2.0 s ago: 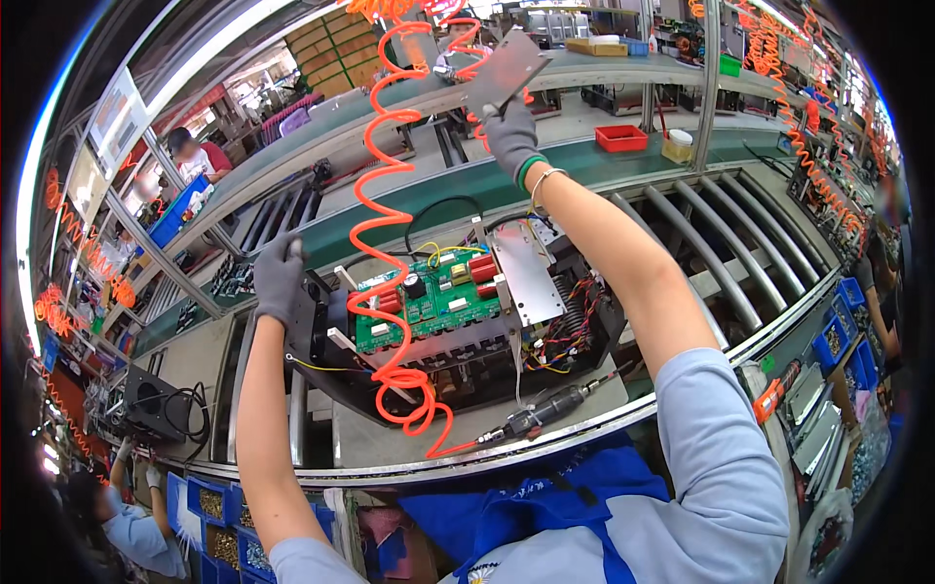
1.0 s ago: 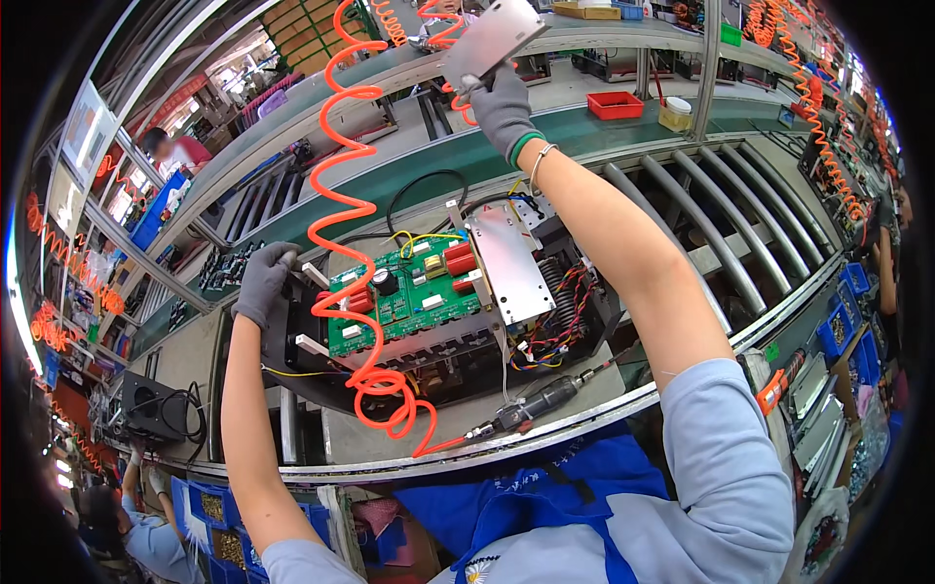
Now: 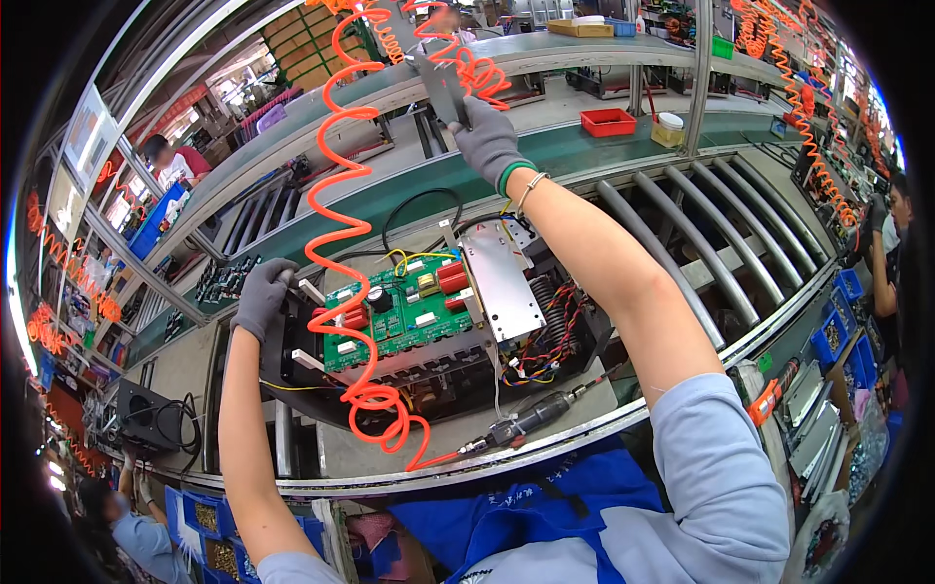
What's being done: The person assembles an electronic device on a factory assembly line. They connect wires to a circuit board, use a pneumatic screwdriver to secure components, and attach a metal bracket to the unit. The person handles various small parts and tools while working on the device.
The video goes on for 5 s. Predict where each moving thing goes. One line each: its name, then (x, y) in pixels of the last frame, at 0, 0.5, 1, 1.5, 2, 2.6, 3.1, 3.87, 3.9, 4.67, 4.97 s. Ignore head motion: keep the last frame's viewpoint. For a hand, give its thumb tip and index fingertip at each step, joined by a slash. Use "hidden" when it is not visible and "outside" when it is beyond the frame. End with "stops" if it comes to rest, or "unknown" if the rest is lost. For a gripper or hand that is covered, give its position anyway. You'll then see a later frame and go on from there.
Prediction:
silver metal bracket plate: (441, 88) (433, 109) (434, 106) (434, 90) (434, 95) (432, 107) (456, 108) (451, 90) (450, 91) (425, 104) (439, 104)
right hand: (456, 123)/(462, 111) (459, 126)/(456, 114) (459, 124)/(457, 112) (454, 127)/(458, 111) (453, 131)/(456, 115) (445, 138)/(457, 127) (451, 131)/(459, 126) (463, 123)/(469, 113) (462, 124)/(467, 114) stops

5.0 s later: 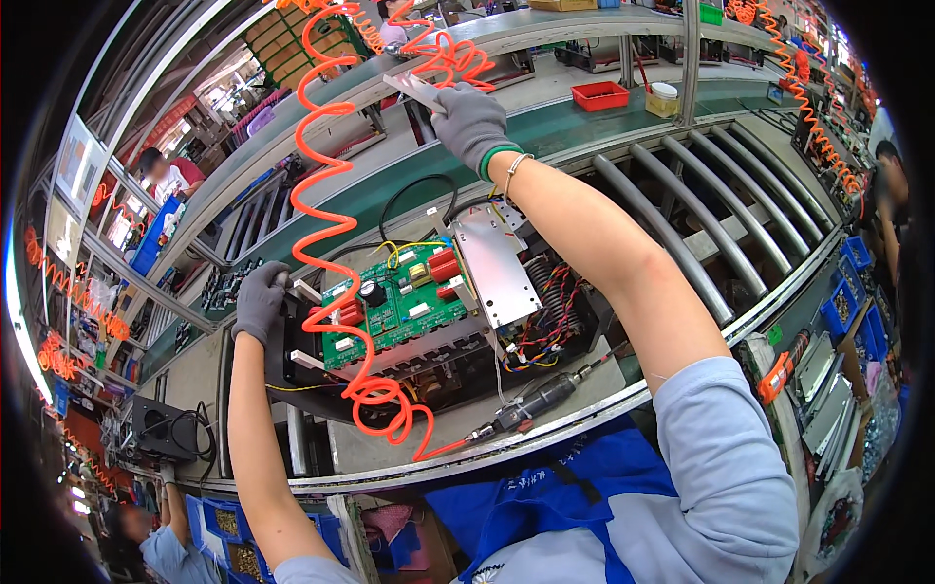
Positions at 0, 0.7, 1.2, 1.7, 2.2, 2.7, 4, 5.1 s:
gray pneumatic screwdriver with orange coiled hose: (535, 403) (535, 403) (535, 403) (535, 403) (535, 419) (513, 435) (668, 367) (446, 139)
left hand: (281, 274)/(285, 269) (276, 255)/(278, 250) (256, 331)/(277, 321) (478, 487)/(489, 473) (441, 483)/(450, 468) (461, 479)/(470, 458) (497, 403)/(524, 391) (458, 484)/(478, 475)
right hand: (436, 113)/(443, 104) (826, 225)/(824, 218) (806, 327)/(809, 319) (567, 415)/(546, 399) (537, 427)/(518, 401) (531, 443)/(508, 408) (678, 347)/(633, 279) (408, 85)/(418, 87)

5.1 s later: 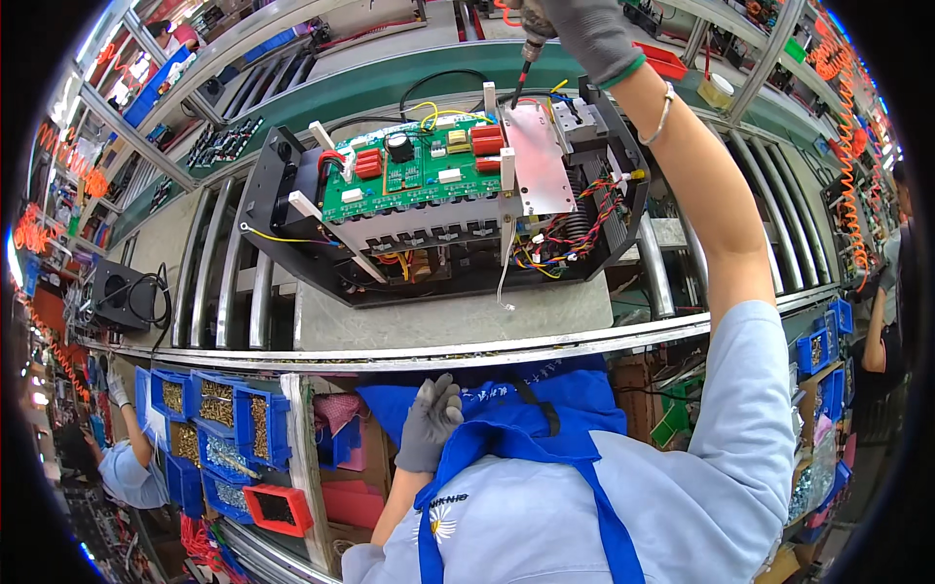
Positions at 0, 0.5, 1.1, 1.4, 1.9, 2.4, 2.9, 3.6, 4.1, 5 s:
gray pneumatic screwdriver with orange coiled hose: (536, 20) (518, 36) outside (596, 56) (727, 310) (668, 355) (720, 412) (692, 374) (698, 376) (577, 39)
left hand: (423, 384)/(445, 377) (435, 377)/(454, 370) (416, 386)/(435, 373) (258, 466)/(249, 464) (285, 503)/(283, 502) (232, 484)/(235, 470) (493, 287)/(524, 293) (480, 279)/(510, 277) (491, 266)/(517, 269) (439, 357)/(456, 344)

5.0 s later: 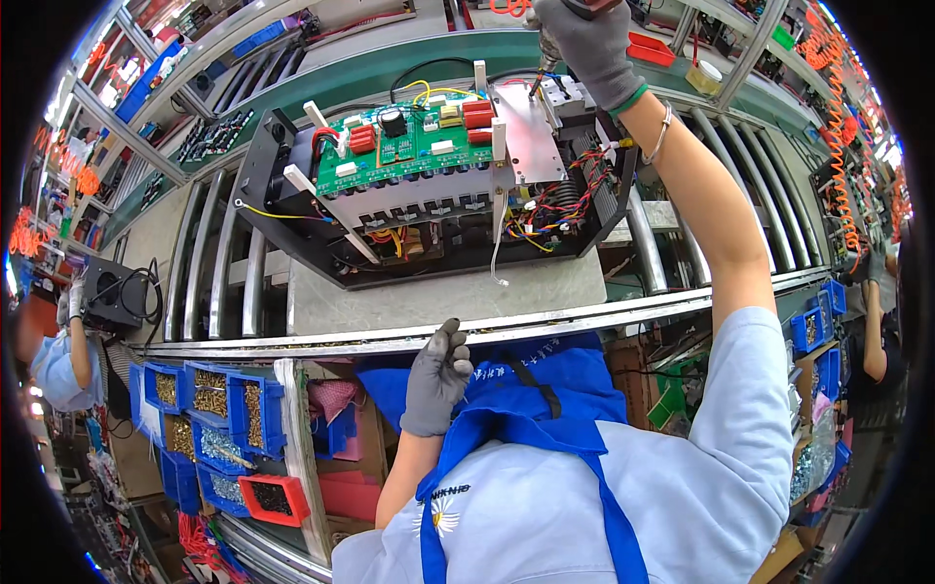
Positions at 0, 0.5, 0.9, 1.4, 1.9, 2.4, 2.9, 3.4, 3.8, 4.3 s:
gray pneumatic screwdriver with orange coiled hose: (567, 18) (578, 15) (535, 13) (553, 20) (784, 260) (775, 240) (660, 59) (579, 56) (776, 100) (608, 325)
left hand: (434, 335)/(452, 322) (443, 328)/(460, 316) (450, 331)/(462, 314) (473, 298)/(488, 281) (518, 253)/(550, 255) (513, 242)/(547, 248) (512, 284)/(538, 289) (513, 296)/(536, 298) (507, 308)/(535, 305) (562, 322)/(583, 304)
right hand: (535, 2)/(544, 4) (541, 3)/outside outside outside (792, 253)/(770, 180) (775, 217)/(755, 106) (622, 31)/(623, 10) (555, 4)/(552, 18) (793, 68)/(747, 18) (631, 307)/(632, 271)

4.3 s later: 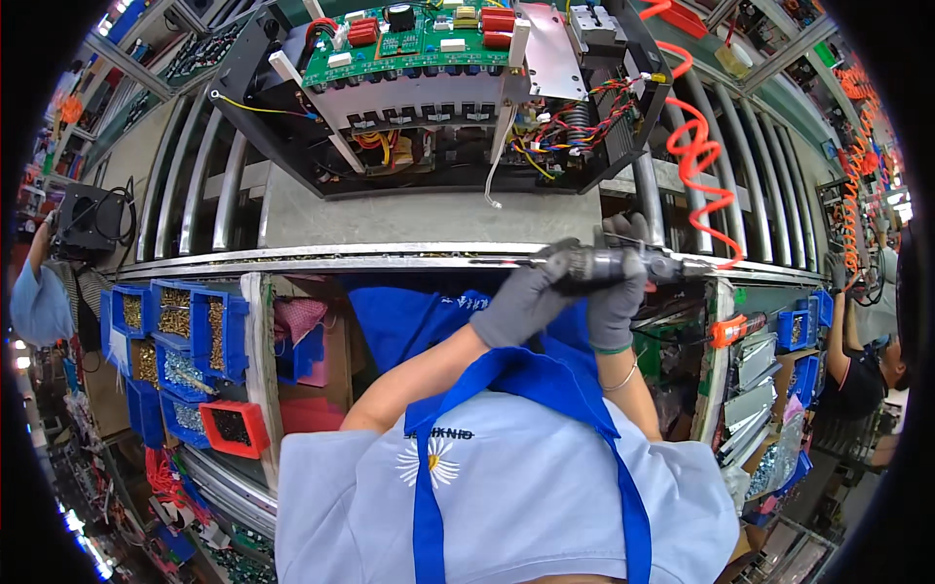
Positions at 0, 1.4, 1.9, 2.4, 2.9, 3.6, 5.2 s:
gray pneumatic screwdriver with orange coiled hose: (606, 267) (494, 217) stops
small green circuit board: hidden hidden hidden (245, 532) (245, 523) (407, 340) (544, 49)
left hand: (557, 254)/(581, 240) (379, 250)/(389, 234) (269, 368)/(256, 358) (246, 533)/(248, 557) (251, 536)/(253, 540) (380, 324)/(382, 296) outside
right hand: (633, 253)/(637, 217) outside outside unknown

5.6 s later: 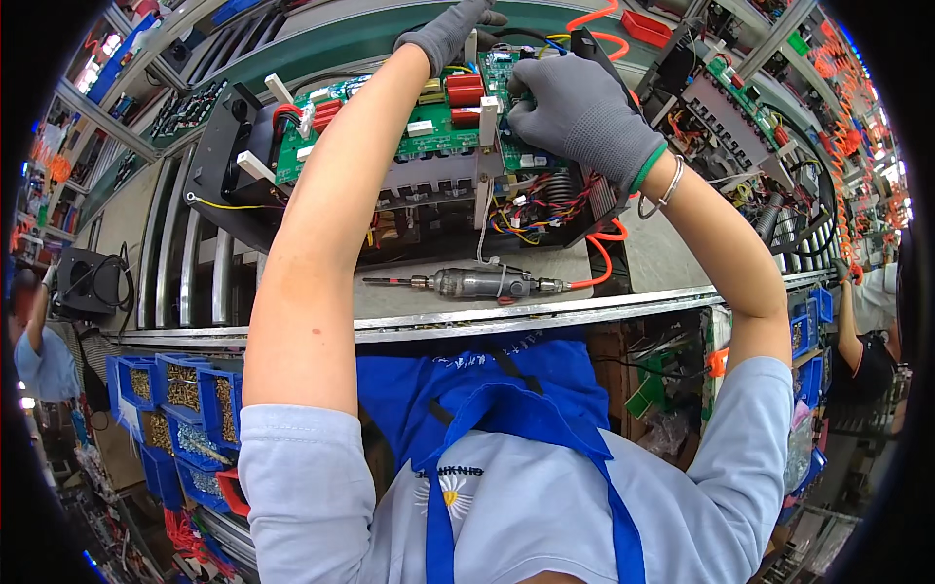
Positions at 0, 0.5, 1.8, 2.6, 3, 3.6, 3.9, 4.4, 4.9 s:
small green circuit board: (511, 117) (511, 115) (535, 117) stops
orange electric screwdriver: (719, 362) (719, 362) (719, 362) (719, 362) (719, 362) (720, 324) (751, 329) (788, 410) (810, 356)
left hand: outside/(496, 17) outside/(500, 25) (153, 419)/(137, 417) (162, 327)/(152, 315) (185, 318)/(178, 299) (234, 330)/(237, 296) (322, 308)/(340, 282) (493, 300)/(513, 308) (481, 295)/(495, 298)
right hand: (524, 105)/(532, 96) (530, 106)/(535, 94) (577, 258)/(561, 227) (414, 386)/(406, 372) (721, 290)/(729, 272) (716, 336)/(726, 301) (739, 320)/(770, 300) (817, 457)/(860, 372) (829, 377)/(842, 262)

